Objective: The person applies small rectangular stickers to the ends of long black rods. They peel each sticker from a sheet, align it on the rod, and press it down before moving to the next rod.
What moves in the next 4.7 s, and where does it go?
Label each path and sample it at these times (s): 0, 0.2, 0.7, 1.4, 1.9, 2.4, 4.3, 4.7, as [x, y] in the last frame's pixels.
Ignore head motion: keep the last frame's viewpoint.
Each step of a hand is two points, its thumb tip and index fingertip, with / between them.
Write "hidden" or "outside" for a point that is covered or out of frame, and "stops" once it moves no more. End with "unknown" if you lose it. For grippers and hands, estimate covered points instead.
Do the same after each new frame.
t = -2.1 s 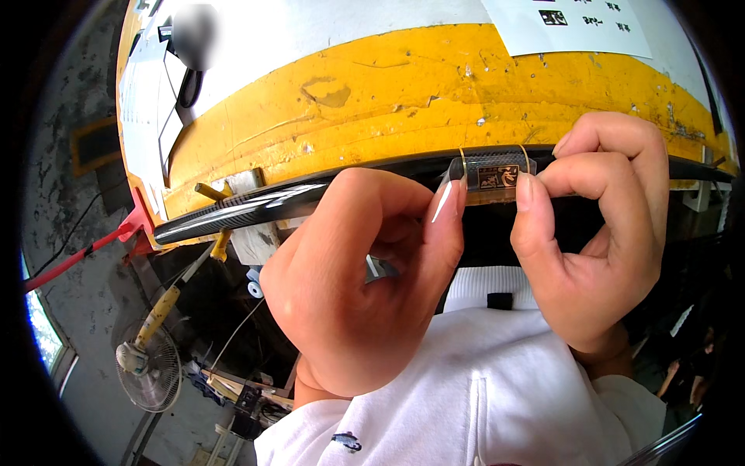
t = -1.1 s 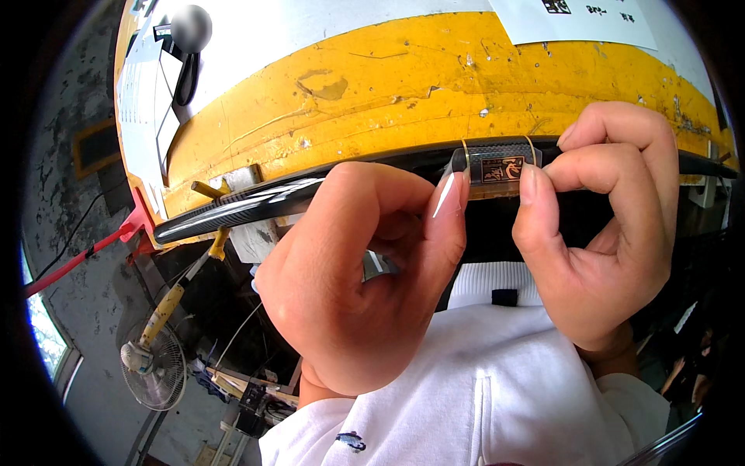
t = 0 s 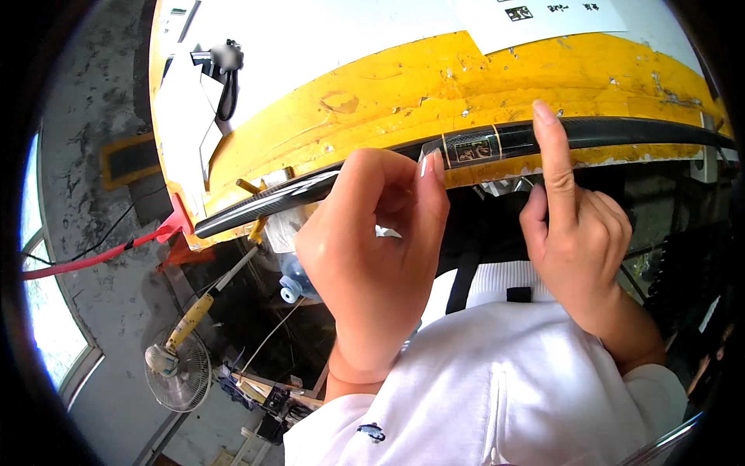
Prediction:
long black rod: [471, 147] [471, 147] [552, 193] [690, 222] [715, 230] [726, 258] hidden hidden
small gold sticker on clear film: [473, 150] [482, 143] [525, 209] hidden hidden hidden hidden hidden
left hand: [433, 160]/[412, 190] [433, 151]/[409, 185] [418, 240]/[352, 174] [582, 298]/[596, 260] [619, 294]/[647, 261] [608, 262]/[633, 247] [539, 221]/[560, 210] [501, 201]/[518, 182]
right hand: [548, 191]/[525, 114] [503, 200]/[458, 130] [642, 174]/[664, 144] [661, 259]/[676, 208] [666, 275]/[681, 252] [713, 243]/[715, 250] unknown

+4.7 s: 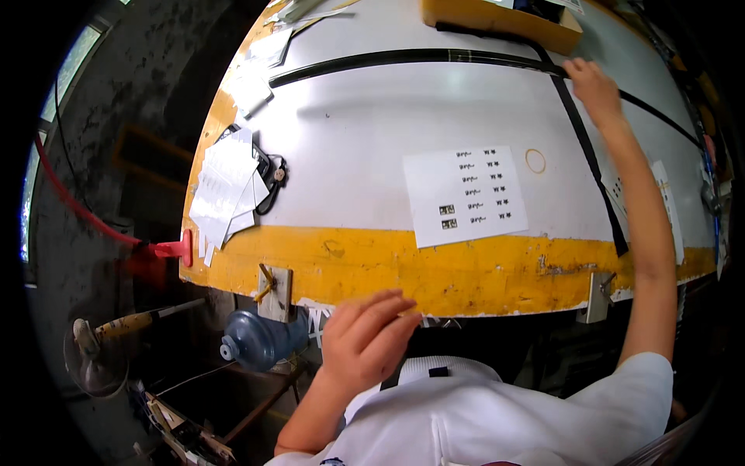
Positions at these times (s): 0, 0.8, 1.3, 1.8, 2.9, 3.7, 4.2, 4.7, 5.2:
long black rod: [495, 59] [477, 293] [441, 271] [440, 279] stops
small gold sticker on clear film: [447, 210] [447, 210] [447, 210] [447, 210] [447, 210] [448, 203] [432, 181] [415, 319] [399, 343]
white sticker sheet: [466, 193] [466, 193] [466, 193] [466, 193] [457, 185] [458, 185] [454, 185] [459, 218] [459, 218]
left hand: [403, 323]/[410, 314] [381, 312]/[387, 287] [341, 286]/[348, 266] [339, 288]/[344, 266] [409, 194]/[395, 191] [427, 206]/[422, 189] [409, 187]/[407, 185] [397, 320]/[381, 313] [382, 343]/[373, 340]
right hand: [578, 76]/[570, 66] [611, 285]/[611, 272] [567, 282]/[563, 269] [550, 292]/[553, 277] [451, 222]/[466, 175] [448, 224]/[464, 180] [453, 222]/[459, 168] [453, 334]/[462, 313] [422, 351]/[428, 349]

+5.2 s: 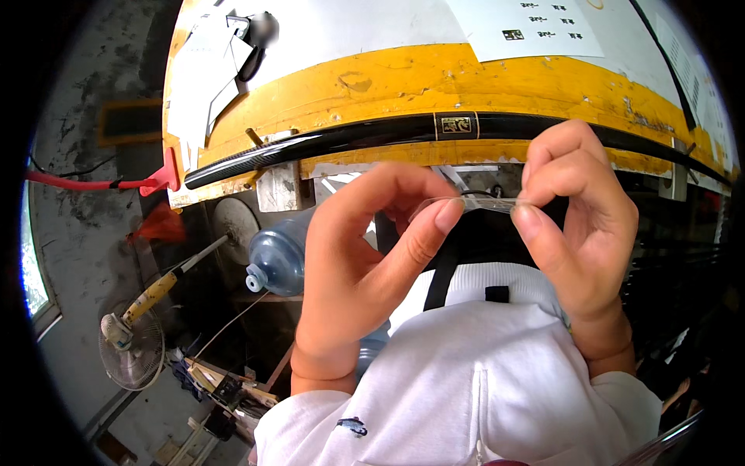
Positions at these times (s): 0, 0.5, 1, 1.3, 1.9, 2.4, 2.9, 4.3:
long black rod: [483, 126] [483, 126] [483, 126] [483, 126] [483, 126] [483, 126] [483, 126] [599, 165]
small gold sticker on clear film: [487, 203] [463, 133] [462, 136] [462, 135] [461, 134] [460, 135] [462, 133] [605, 210]
left hand: [458, 207]/[440, 205] [428, 139]/[405, 160] [419, 146]/[400, 162] [416, 147]/[401, 163] [417, 146]/[404, 160] [415, 147]/[405, 159] [419, 146]/[404, 158] [504, 276]/[489, 231]
right hand: [523, 215]/[537, 208] [503, 144]/[507, 144] [501, 149]/[506, 149] [500, 148]/[505, 147] [495, 149]/[500, 149] [491, 148]/[499, 146] [490, 151]/[498, 139] [690, 201]/[726, 173]

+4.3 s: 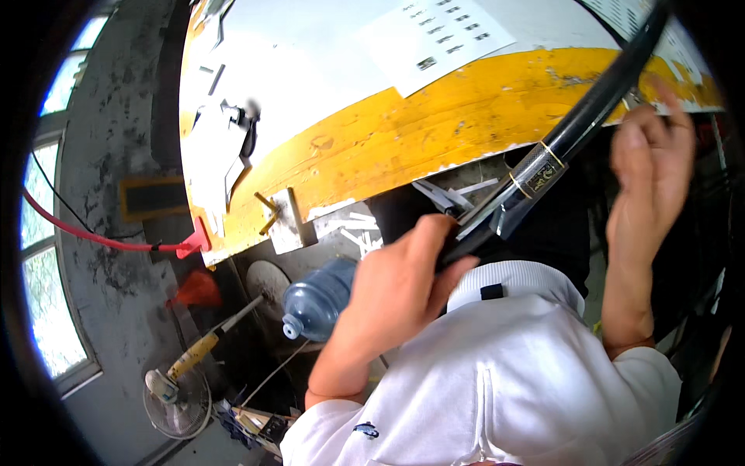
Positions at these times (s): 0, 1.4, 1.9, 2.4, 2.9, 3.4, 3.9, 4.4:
long black rod: [565, 142] [703, 221] [699, 222] hidden hidden hidden hidden hidden
small gold sticker on clear film: [539, 176] [696, 222] hidden hidden hidden hidden hidden hidden
white sticker sheet: [436, 41] [436, 41] [436, 41] [436, 41] [436, 41] [436, 41] [448, 45] [479, 52]
left hand: [469, 262]/[444, 227] [614, 273]/[635, 245] [570, 248]/[585, 229] [637, 316]/[648, 270] unknown
right hand: [620, 126]/[653, 75] [676, 221]/[682, 218] [682, 215]/[699, 226] [688, 206]/[687, 211] [692, 182]/[693, 181] [586, 88]/[576, 69] [530, 94]/[519, 78] [523, 53]/[514, 10]

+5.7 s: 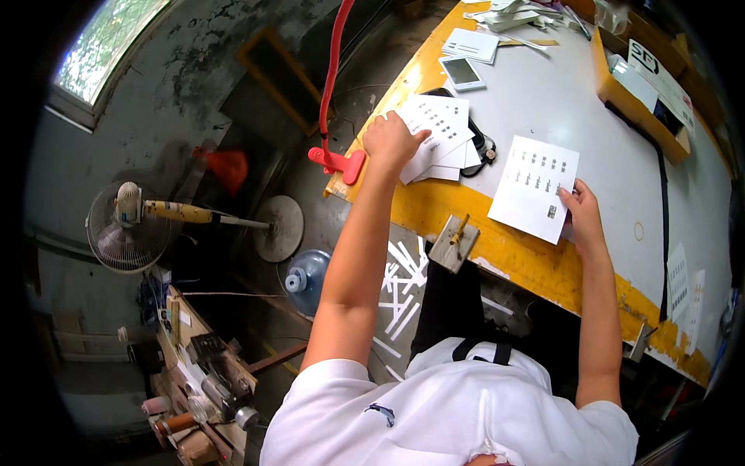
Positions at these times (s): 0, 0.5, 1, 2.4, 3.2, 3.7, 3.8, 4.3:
white sticker sheet: [534, 189] [532, 201] [536, 200] [612, 243] hidden hidden hidden hidden
stack of white sticker sheets: [435, 136] [435, 141] [454, 132] [618, 246] [468, 138] [450, 144] stops
left hand: [429, 137]/[392, 126] [435, 143]/[390, 130] [439, 127]/[429, 121] [572, 233]/[583, 220] [431, 234]/[439, 222] [432, 249]/[441, 240] [441, 255]/[453, 247] [523, 274]/[524, 273]
right hand: [561, 188]/[558, 182] [557, 202]/[556, 196] [563, 202]/[559, 193] [633, 254]/[646, 235] [500, 146]/[501, 145] [509, 170]/[507, 170] [523, 195]/[520, 190] [618, 314]/[616, 309]

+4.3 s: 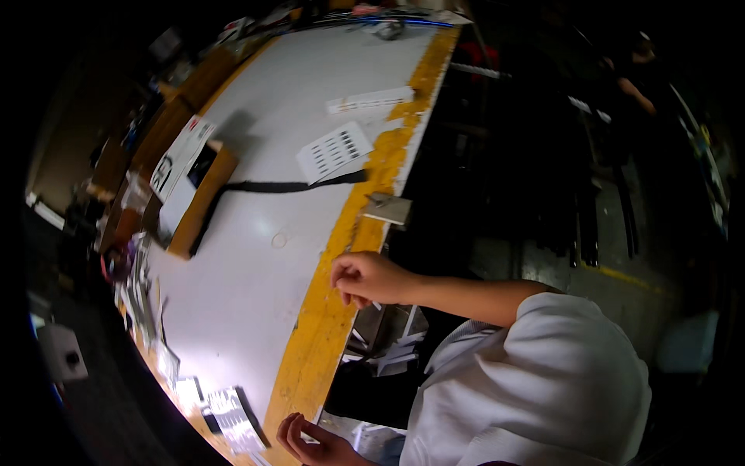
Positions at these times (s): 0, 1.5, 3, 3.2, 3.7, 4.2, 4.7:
bunch of long black rods: hidden [616, 170] [372, 241] [361, 273] [298, 302] [300, 303] [328, 275]
left hand: [298, 421]/[298, 419] [517, 279]/[524, 274] [404, 341]/[364, 308] [382, 378]/[345, 339] [279, 395]/[252, 370] [274, 377]/[253, 362] [296, 388]/[269, 366]
right hand: [340, 285]/[336, 288] [622, 236]/[629, 228] [431, 181]/[408, 143] [371, 146]/[333, 129] [348, 189]/[330, 186] [349, 207]/[328, 206] [354, 234]/[338, 224]

